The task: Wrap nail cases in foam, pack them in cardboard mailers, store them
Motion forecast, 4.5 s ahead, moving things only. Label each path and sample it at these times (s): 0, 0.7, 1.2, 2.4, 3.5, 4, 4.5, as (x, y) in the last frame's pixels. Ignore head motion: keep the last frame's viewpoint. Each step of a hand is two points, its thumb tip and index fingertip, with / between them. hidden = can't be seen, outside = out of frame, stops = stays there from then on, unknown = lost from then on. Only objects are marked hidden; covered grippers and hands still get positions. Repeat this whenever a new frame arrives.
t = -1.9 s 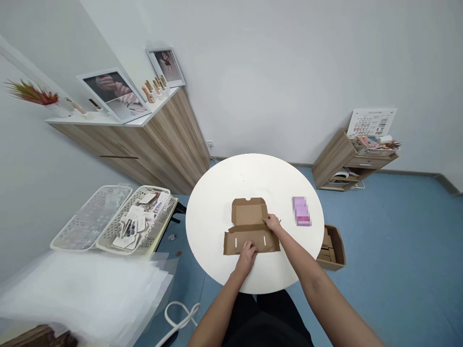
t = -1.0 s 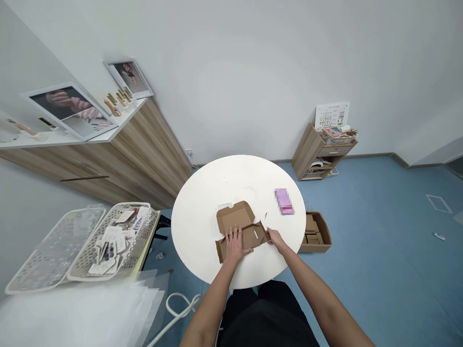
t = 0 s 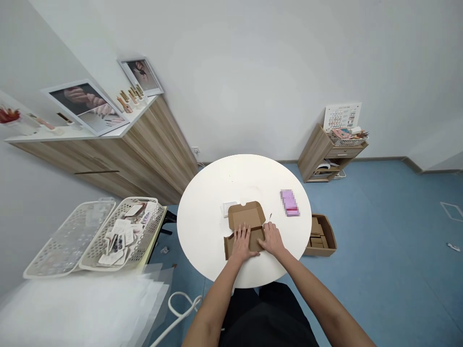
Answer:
brown cardboard mailer box: (245, 229) (248, 230) (248, 229) (230, 230) (202, 230) (204, 227) (241, 216)
foam-wrapped nail case: (229, 207) (229, 207) (229, 207) (229, 207) (228, 210) (229, 207) (249, 226)
left hand: (259, 253)/(250, 226) (230, 243)/(233, 237) (234, 239)/(231, 229) unknown
right hand: (258, 242)/(260, 229) (261, 258)/(251, 226) (261, 257)/(252, 226) (247, 256)/(234, 231) (231, 209)/(239, 205) (232, 205)/(235, 202) (254, 227)/(255, 222)

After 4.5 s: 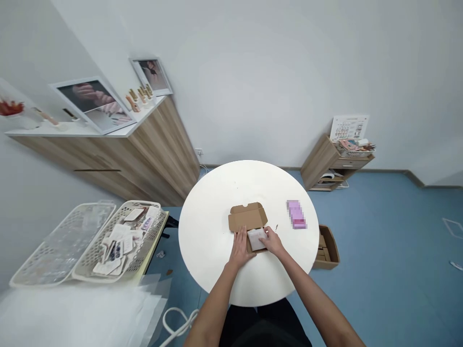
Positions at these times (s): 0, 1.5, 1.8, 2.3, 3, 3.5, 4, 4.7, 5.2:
brown cardboard mailer box: (248, 226) (258, 225) (261, 231) (262, 243) (262, 243) (260, 239) stops
left hand: (256, 252)/(246, 226) (243, 214)/(239, 208) (246, 223)/(243, 211) (248, 258)/(250, 240) (252, 260)/(247, 243) (243, 235)/(243, 235) unknown
right hand: (261, 238)/(262, 233) (271, 208)/(270, 206) (275, 222)/(271, 211) (281, 254)/(273, 237) (280, 257)/(274, 237) (273, 231)/(274, 239) (271, 231)/(271, 232) (269, 233)/(268, 228) (273, 239)/(268, 229)

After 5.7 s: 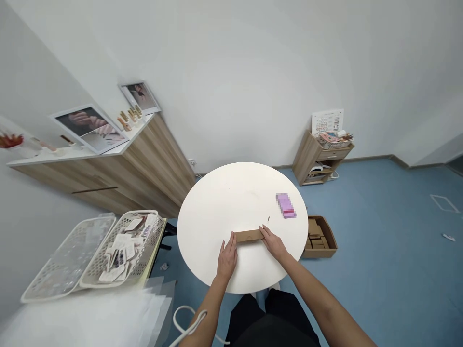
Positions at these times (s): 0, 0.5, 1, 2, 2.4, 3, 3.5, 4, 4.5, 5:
brown cardboard mailer box: (249, 236) (290, 231) (351, 237) (315, 220) (312, 219) (314, 223) (314, 223) hidden hidden hidden
left hand: (233, 250)/(237, 236) (280, 231)/(273, 227) (351, 238)/(330, 233) (317, 228)/(318, 224) (313, 226)/(314, 222) (328, 234)/(328, 226) (305, 260)/(298, 249) (256, 325)/(249, 305) (158, 341)/(159, 324) (88, 319)/(76, 313)
right hand: (265, 239)/(258, 227) (308, 248)/(302, 236) (372, 260)/(366, 248) (321, 224)/(320, 224) (318, 224)/(316, 220) (331, 226)/(325, 223) (330, 240)/(323, 240) (269, 275)/(263, 273) (186, 274)/(184, 274) (113, 260)/(114, 256)

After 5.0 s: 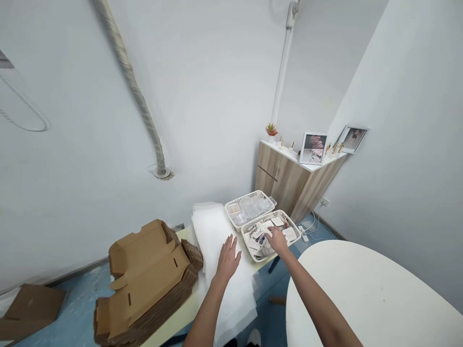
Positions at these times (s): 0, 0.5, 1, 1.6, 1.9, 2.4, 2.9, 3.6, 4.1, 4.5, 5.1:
clear hinged plastic nail case: hidden (261, 203) (261, 201) (298, 248) (359, 303) outside outside outside outside stops
card of dark press-on nails: hidden hidden hidden hidden hidden hidden hidden hidden hidden (263, 235) (256, 229)
left hand: (238, 251)/(237, 238) (242, 227)/(242, 216) (244, 225)/(242, 214) (301, 250)/(293, 238) (362, 312)/(343, 276) outside outside (327, 319)/(328, 312) (270, 261)/(270, 248) (263, 267)/(261, 249) (259, 266)/(259, 248)
right hand: (267, 233)/(266, 229) (261, 208)/(264, 201) (261, 204)/(262, 202) (305, 256)/(303, 252) (383, 327)/(368, 312) outside outside outside (308, 269)/(307, 262) (262, 234)/(264, 227) (251, 234)/(252, 227)

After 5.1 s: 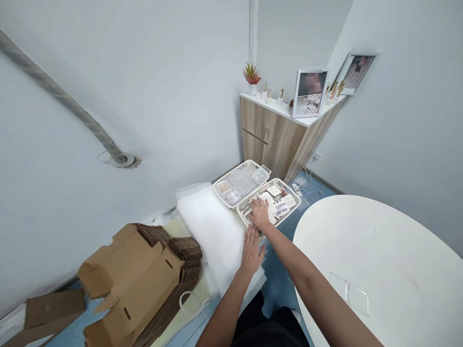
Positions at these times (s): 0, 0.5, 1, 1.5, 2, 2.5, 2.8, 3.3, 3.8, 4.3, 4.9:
clear hinged plastic nail case: (349, 294) (349, 294) (349, 294) (349, 294) (355, 290) (354, 292) (352, 293) (348, 290) (361, 271) stops
card of dark press-on nails: (252, 207) (250, 207) (330, 237) (338, 280) (362, 271) stops
left hand: (262, 244)/(259, 227) (261, 245)/(262, 231) (301, 260)/(305, 244) (334, 291)/(336, 270) (331, 290)/(339, 276) (337, 309)/(343, 291) (338, 304)/(349, 291) (333, 308)/(351, 299) (335, 278)/(340, 272) (280, 236)/(279, 223) (267, 230)/(261, 212)
right hand: (248, 213)/(248, 204) (253, 206)/(250, 201) (338, 237)/(334, 234) (348, 280)/(341, 274) (369, 299)/(368, 287) (372, 293)/(362, 281) (359, 307)/(348, 290) (349, 320)/(349, 297) (360, 296)/(355, 274) (316, 239)/(312, 229) (260, 184)/(261, 174)

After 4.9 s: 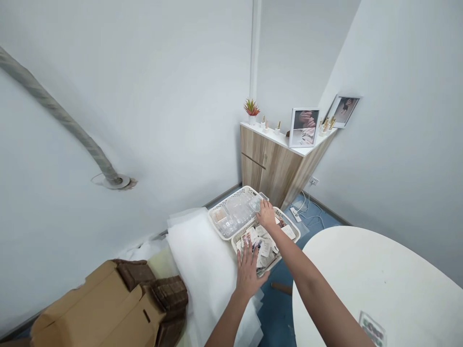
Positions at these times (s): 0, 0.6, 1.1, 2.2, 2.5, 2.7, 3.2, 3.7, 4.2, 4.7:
clear plastic case with pale green contents: (255, 203) (255, 206) (300, 219) outside stops
white foam sheet: (208, 272) (208, 272) (208, 272) (208, 272) (208, 272) (208, 272) (208, 272) (213, 286) (209, 292) (212, 304)
left hand: (266, 269)/(260, 247) (266, 269)/(258, 246) (267, 265)/(263, 246) outside/(385, 335) outside/(370, 343) (312, 346)/(314, 331) (213, 337)/(215, 310) (197, 314)/(204, 312) (199, 313)/(203, 308) (224, 328)/(219, 314)
right hand: (258, 213)/(259, 202) (254, 208)/(255, 204) (303, 225)/(303, 220) outside outside/(388, 334) (345, 330)/(336, 313) (243, 317)/(237, 305) (218, 306)/(212, 294) (215, 301)/(218, 306) (244, 302)/(246, 303)

